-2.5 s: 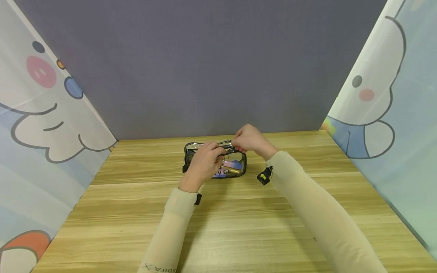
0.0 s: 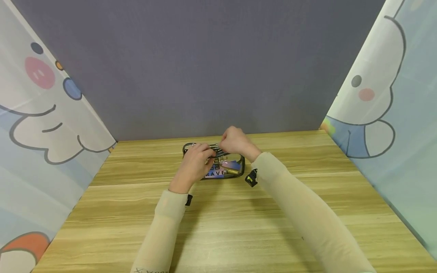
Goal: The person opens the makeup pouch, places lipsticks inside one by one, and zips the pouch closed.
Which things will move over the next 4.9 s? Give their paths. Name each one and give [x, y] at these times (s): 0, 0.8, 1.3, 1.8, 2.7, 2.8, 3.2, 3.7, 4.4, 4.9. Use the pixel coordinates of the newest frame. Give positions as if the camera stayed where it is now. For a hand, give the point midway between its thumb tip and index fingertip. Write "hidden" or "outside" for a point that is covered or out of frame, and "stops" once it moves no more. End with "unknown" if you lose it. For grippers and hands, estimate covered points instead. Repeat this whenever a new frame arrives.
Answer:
left hand: [214, 160] [213, 160] [213, 160] [213, 160] [214, 159] [214, 159] [217, 153] [226, 148] stops
right hand: [225, 147] [235, 148] [233, 149] [234, 154] stops

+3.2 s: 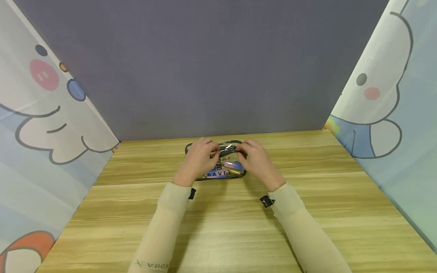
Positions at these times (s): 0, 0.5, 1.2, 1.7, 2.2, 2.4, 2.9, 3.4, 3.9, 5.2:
left hand: [219, 153] [228, 148] [228, 149] [227, 147] [226, 145] [226, 146] [219, 148] [217, 150] [214, 148] [206, 150]

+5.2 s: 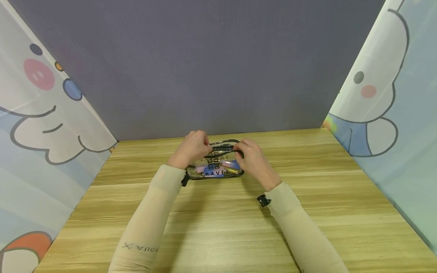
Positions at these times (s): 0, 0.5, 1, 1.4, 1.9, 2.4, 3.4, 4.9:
left hand: [203, 150] [201, 149] [197, 150] [198, 151] [200, 150] [200, 150] [195, 150] [185, 151]
right hand: [235, 152] [234, 152] [234, 152] [228, 153] [213, 157] stops

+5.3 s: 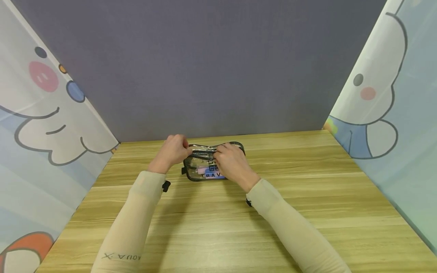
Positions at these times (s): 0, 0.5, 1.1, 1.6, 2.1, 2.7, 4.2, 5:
left hand: [185, 152] [179, 153] [178, 153] [176, 153] [176, 156] [176, 160] [179, 163] [188, 161]

